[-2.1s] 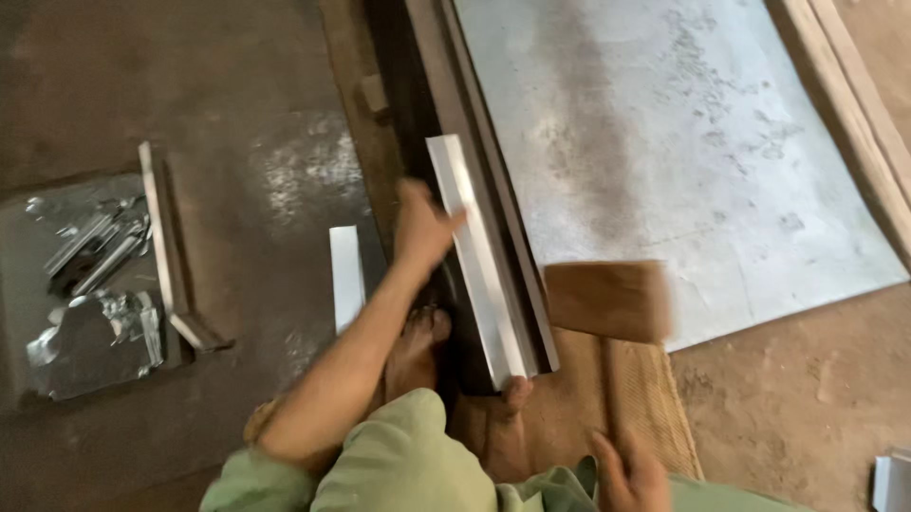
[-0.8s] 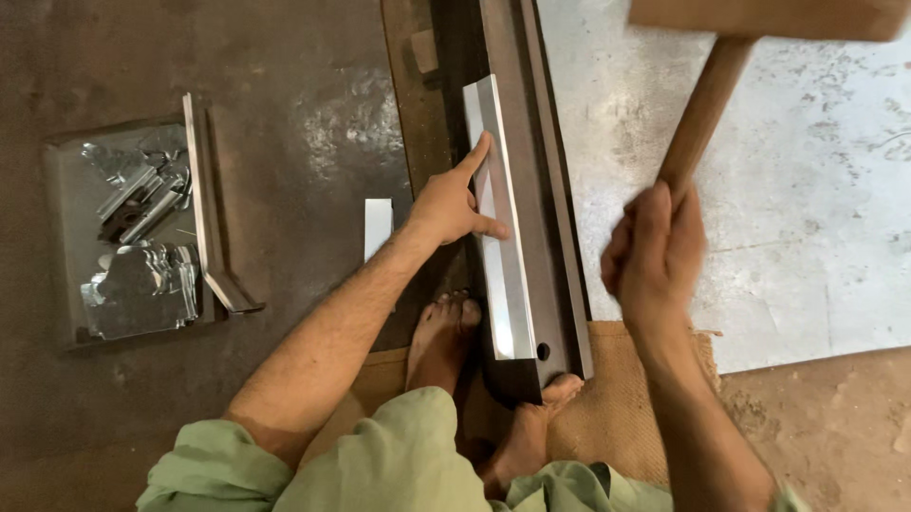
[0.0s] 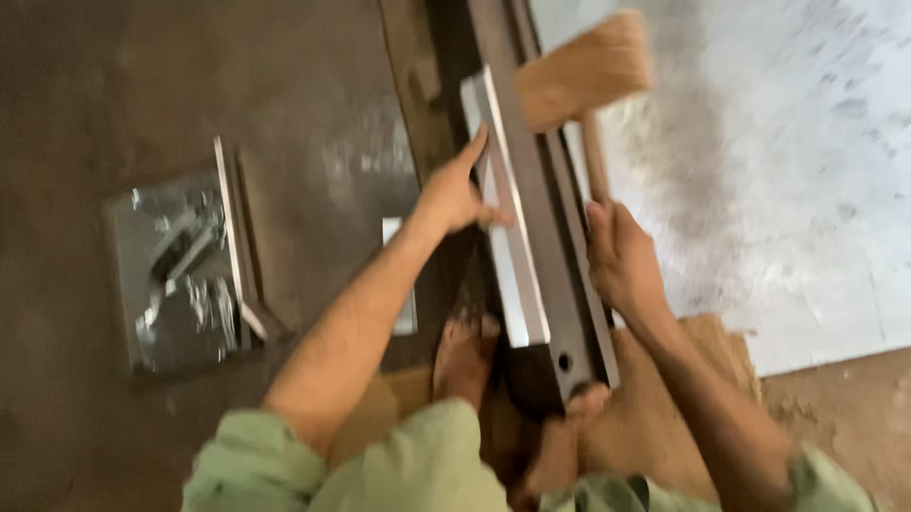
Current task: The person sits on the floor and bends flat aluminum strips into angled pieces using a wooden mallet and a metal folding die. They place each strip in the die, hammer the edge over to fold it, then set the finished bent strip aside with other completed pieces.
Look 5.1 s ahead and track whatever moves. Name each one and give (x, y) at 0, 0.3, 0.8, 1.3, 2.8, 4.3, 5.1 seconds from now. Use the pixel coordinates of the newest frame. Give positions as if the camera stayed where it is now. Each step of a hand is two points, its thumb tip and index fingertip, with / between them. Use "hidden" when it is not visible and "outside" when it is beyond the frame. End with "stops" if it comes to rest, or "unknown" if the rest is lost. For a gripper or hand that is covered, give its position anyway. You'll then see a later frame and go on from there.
wooden mallet: (585, 88) (613, 116) (585, 249) (764, 226) (642, 346) (579, 217) (551, 104)
long aluminum strip: (505, 208) (506, 205) (503, 201) (509, 223) (501, 198) (509, 226) (508, 222)
left hand: (509, 228)/(484, 124) (512, 225)/(487, 114) (508, 222)/(482, 115) (511, 247)/(482, 149) (509, 186)/(483, 169) (517, 253)/(489, 151) (516, 254)/(485, 150)
right hand: (594, 213)/(595, 222) (613, 254)/(601, 273) (606, 367)/(625, 377) (659, 347)/(645, 355) (636, 439)/(651, 436) (616, 308)/(617, 335) (593, 178)/(595, 198)

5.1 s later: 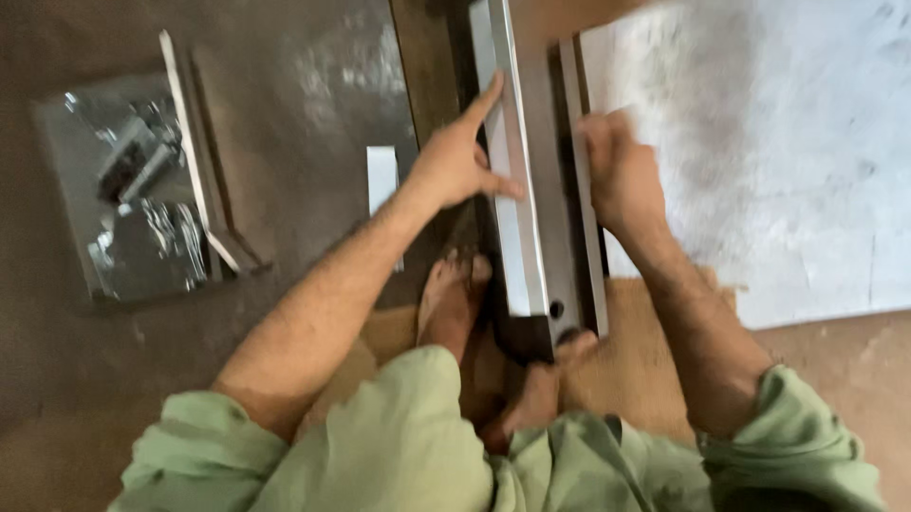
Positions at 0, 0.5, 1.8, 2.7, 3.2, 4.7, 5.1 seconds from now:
wooden mallet: (576, 17) (628, 122) (631, 206) (635, 285) (649, 293) (649, 226) (676, 238)
long aluminum strip: (511, 159) (510, 159) (415, 251) (396, 242) (394, 238) (397, 245) (374, 247)
left hand: (516, 195)/(492, 71) (523, 166)/(491, 127) (510, 277)/(522, 242) (500, 234)/(509, 213) (502, 234)/(506, 208) (478, 239)/(461, 234) (444, 235)/(422, 229)
right hand: (614, 114)/(610, 138) (625, 228)/(653, 222) (589, 273)/(617, 259) (633, 421)/(627, 426) (613, 389)/(619, 403) (624, 325)/(590, 358) (623, 337)/(608, 330)

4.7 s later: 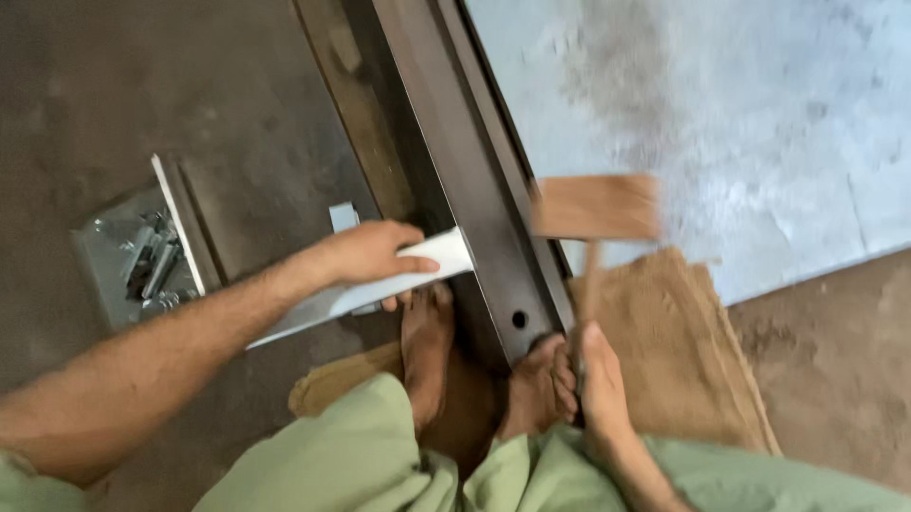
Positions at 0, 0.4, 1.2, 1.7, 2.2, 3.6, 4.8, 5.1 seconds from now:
wooden mallet: (595, 222) (614, 228) (584, 230) (621, 203) (638, 238) outside (546, 176) (873, 208)
long aluminum strip: (356, 290) (338, 296) (232, 326) (330, 285) (392, 276) (496, 261) (480, 270) (432, 192)
left hand: (427, 269)/(418, 267) (396, 273)/(384, 270) (306, 294)/(301, 271) (366, 276)/(361, 262) (407, 268)/(403, 253) (479, 222)/(494, 203) (382, 164)/(365, 158) (328, 235)/(313, 219)
right hand: (591, 323)/(568, 362) (588, 337)/(578, 332) (613, 348)/(612, 376) (599, 323)/(600, 351) (632, 377)/(630, 397) (519, 189)/(559, 171) (613, 263)/(608, 307) (862, 366)/(814, 391)

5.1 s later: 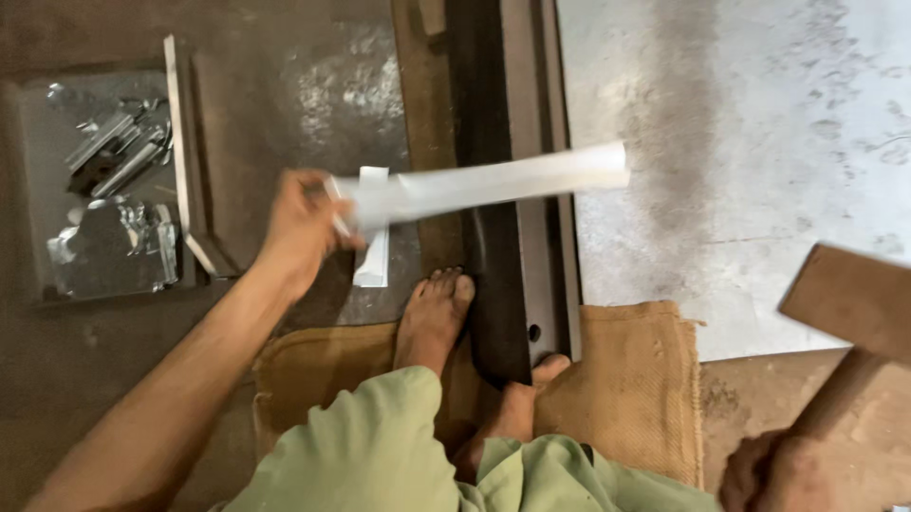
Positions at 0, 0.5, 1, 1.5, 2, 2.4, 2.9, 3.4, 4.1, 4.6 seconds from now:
wooden mallet: (863, 316) (724, 329) (602, 333) hidden hidden hidden (585, 330) stops
long aluminum strip: (481, 186) (502, 168) (491, 171) (441, 260) (445, 255) (491, 226) (343, 118) (197, 120) (183, 144) (182, 151)
left hand: (363, 195)/(345, 173) (505, 267)/(490, 253) (524, 267)/(517, 245) (435, 245)/(439, 224) (436, 251)/(420, 235) (516, 245)/(514, 189) (396, 218)/(382, 179) (194, 187)/(189, 177) (217, 246)/(187, 220) (386, 220)/(335, 198)
right hand: (810, 438)/(765, 451) (679, 439)/(642, 451) (623, 400)/(609, 423) (473, 259)/(472, 276) (461, 275)/(462, 278) (462, 269)/(464, 265) (507, 296)/(506, 278) (483, 306)/(493, 285) (478, 308)/(488, 293) (475, 309)/(482, 297)

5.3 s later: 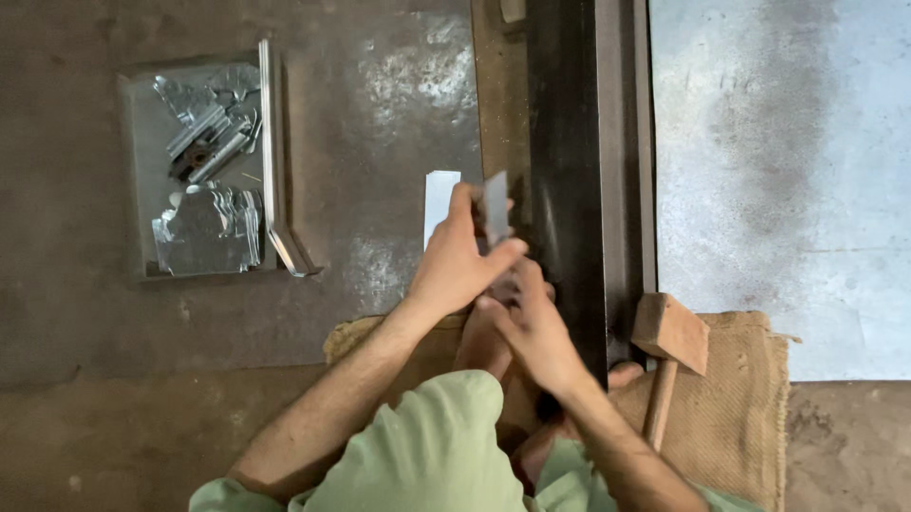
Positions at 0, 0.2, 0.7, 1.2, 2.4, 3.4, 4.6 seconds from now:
small stack of short aluminum strips: (497, 235) (516, 265) (520, 307) (534, 315) (555, 321) (579, 303) (580, 313)
short flat aluminum strip: hidden hidden hidden hidden hidden (461, 255) (460, 228)
left hand: (501, 236)/(473, 181) (530, 280)/(527, 195) (541, 300)/(545, 213) (536, 311)/(546, 231) (546, 327)/(549, 230) (466, 245)/(447, 184) (580, 319)/(594, 231)
right hand: (478, 307)/(503, 252) (505, 326)/(513, 279) (524, 359)/(515, 307) (535, 367)/(518, 319) (532, 379)/(522, 329) (545, 348)/(549, 306) (534, 387)/(563, 304)

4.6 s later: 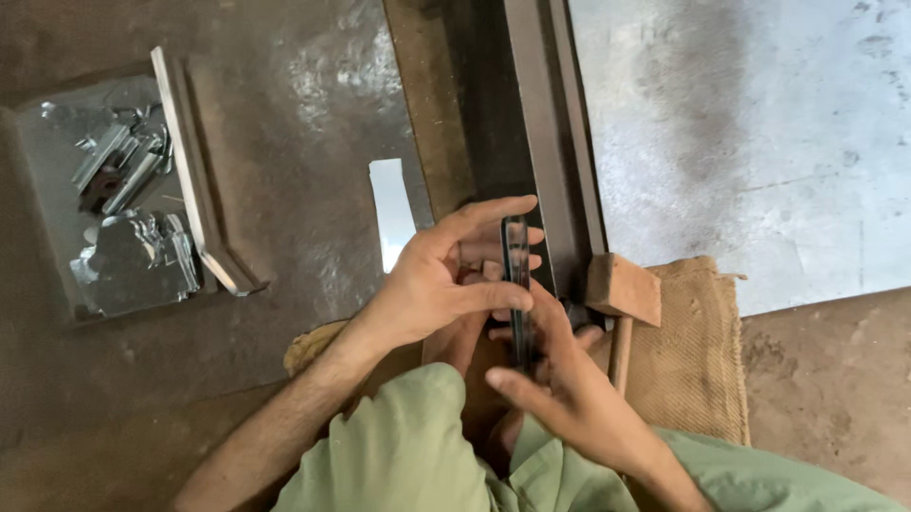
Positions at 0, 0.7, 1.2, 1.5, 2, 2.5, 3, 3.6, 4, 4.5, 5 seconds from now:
wooden mallet: (623, 299) (623, 299) (623, 299) (623, 299) (623, 299) (623, 299) (624, 294) (736, 225) (625, 231) (903, 217) (612, 117)
small stack of short aluminum strips: (518, 292) (563, 288) (658, 303) (663, 317) (542, 250) (500, 230) (507, 170) (522, 176) stops
left hand: (521, 297)/(525, 205) (564, 299)/(588, 239) (638, 370)/(713, 342) (649, 344)/(676, 309) (534, 173)/(555, 135) (473, 161)/(482, 171) (488, 119)/(489, 127) (504, 130)/(511, 135) (504, 126)/(506, 137) (507, 127)/(506, 139) (504, 132)/(503, 132)
right hand: (491, 370)/(510, 282) (541, 331)/(571, 266) (589, 289)/(602, 262) (577, 292)/(607, 256) (554, 296)/(573, 241) (504, 265)/(535, 212) (601, 362)/(624, 339) (699, 372)/(669, 363) (667, 340)/(662, 348) (750, 337)/(696, 338) (621, 248)/(625, 253)

